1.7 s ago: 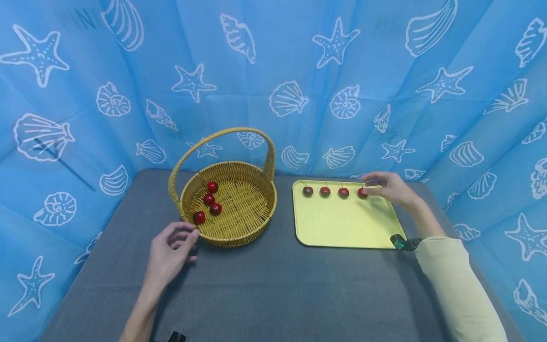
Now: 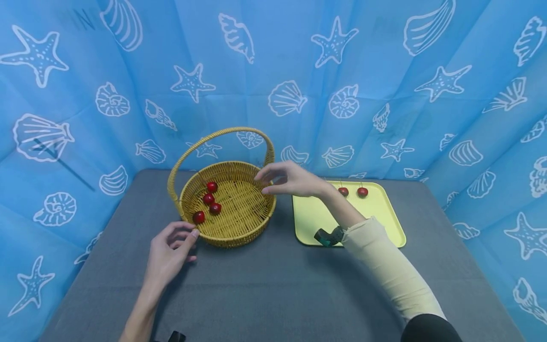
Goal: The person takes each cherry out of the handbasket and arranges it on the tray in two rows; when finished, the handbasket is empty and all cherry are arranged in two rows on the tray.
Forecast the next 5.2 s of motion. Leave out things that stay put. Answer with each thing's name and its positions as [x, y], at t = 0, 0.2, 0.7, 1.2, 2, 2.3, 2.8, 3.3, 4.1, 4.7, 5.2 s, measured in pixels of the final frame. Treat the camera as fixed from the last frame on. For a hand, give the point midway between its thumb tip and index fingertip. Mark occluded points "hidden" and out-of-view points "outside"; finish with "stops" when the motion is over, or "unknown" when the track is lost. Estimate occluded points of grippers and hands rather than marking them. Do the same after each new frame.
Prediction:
dark red cherry: [215, 208] [215, 208] [215, 208] [215, 208] [216, 209] [218, 209] [219, 202] [234, 187] [299, 179] [309, 200] [309, 209]
right hand: [265, 187] [250, 188] [223, 190] [214, 188] [218, 209] [223, 211] [222, 204] [238, 189] [302, 182] [313, 203] [312, 213]

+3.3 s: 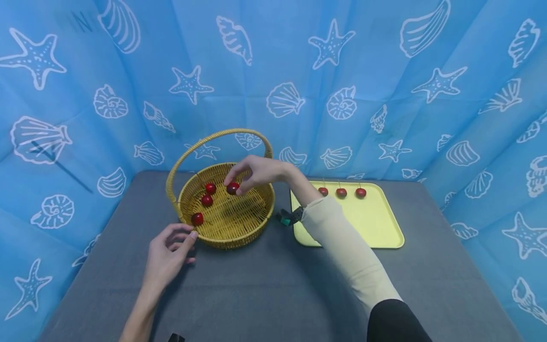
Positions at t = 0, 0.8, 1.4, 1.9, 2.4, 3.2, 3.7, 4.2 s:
dark red cherry: [232, 188] [297, 180] [308, 201] [308, 210] stops
right hand: [236, 190] [300, 183] [312, 204] [310, 214] [312, 211] [275, 191] [237, 190] [208, 196]

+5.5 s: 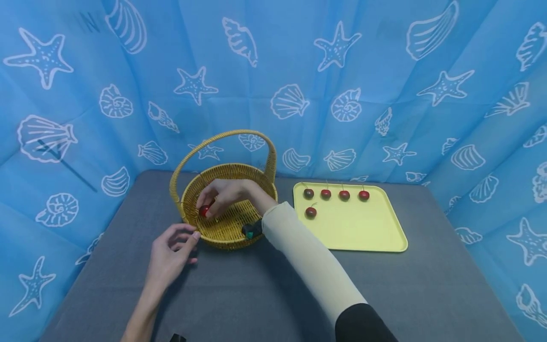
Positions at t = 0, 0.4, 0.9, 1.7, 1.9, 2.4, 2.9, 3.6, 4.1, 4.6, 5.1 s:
red cherry: [204, 212] [222, 197] [259, 188] [328, 192] [332, 197] [330, 210] stops
right hand: [208, 213] [225, 198] [262, 191] [330, 193] [335, 200] [333, 212] [331, 215] [333, 206] [316, 195] [286, 189] [251, 183]

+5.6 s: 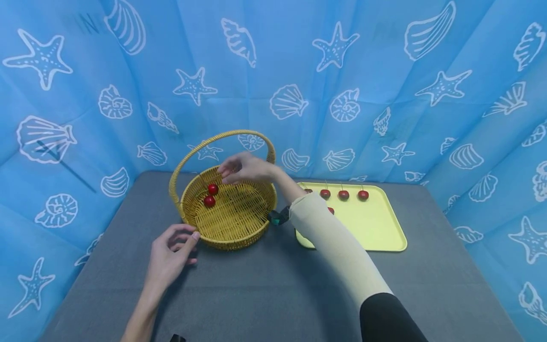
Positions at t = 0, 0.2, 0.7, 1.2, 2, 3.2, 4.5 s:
red cherry: [209, 201] [209, 201] [209, 201] [209, 203] [223, 189] [316, 185] [348, 213]
right hand: [227, 178] [222, 180] [213, 193] [215, 202] [223, 192] [317, 189] [351, 217]

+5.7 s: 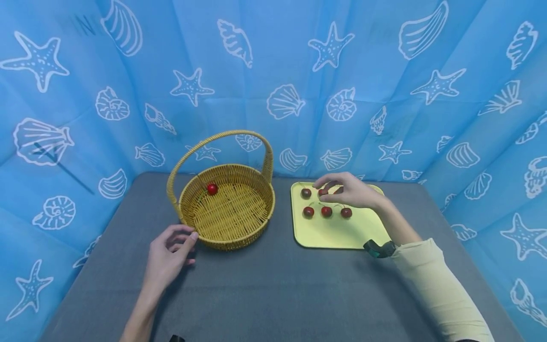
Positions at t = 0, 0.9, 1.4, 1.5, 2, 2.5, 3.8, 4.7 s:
red cherry: [212, 189] [212, 189] [212, 189] [212, 189] [211, 189] [211, 203] [289, 182] [362, 207]
right hand: [322, 195] [252, 184] [228, 176] [225, 176] [215, 186] [214, 202] [293, 185] [366, 210]

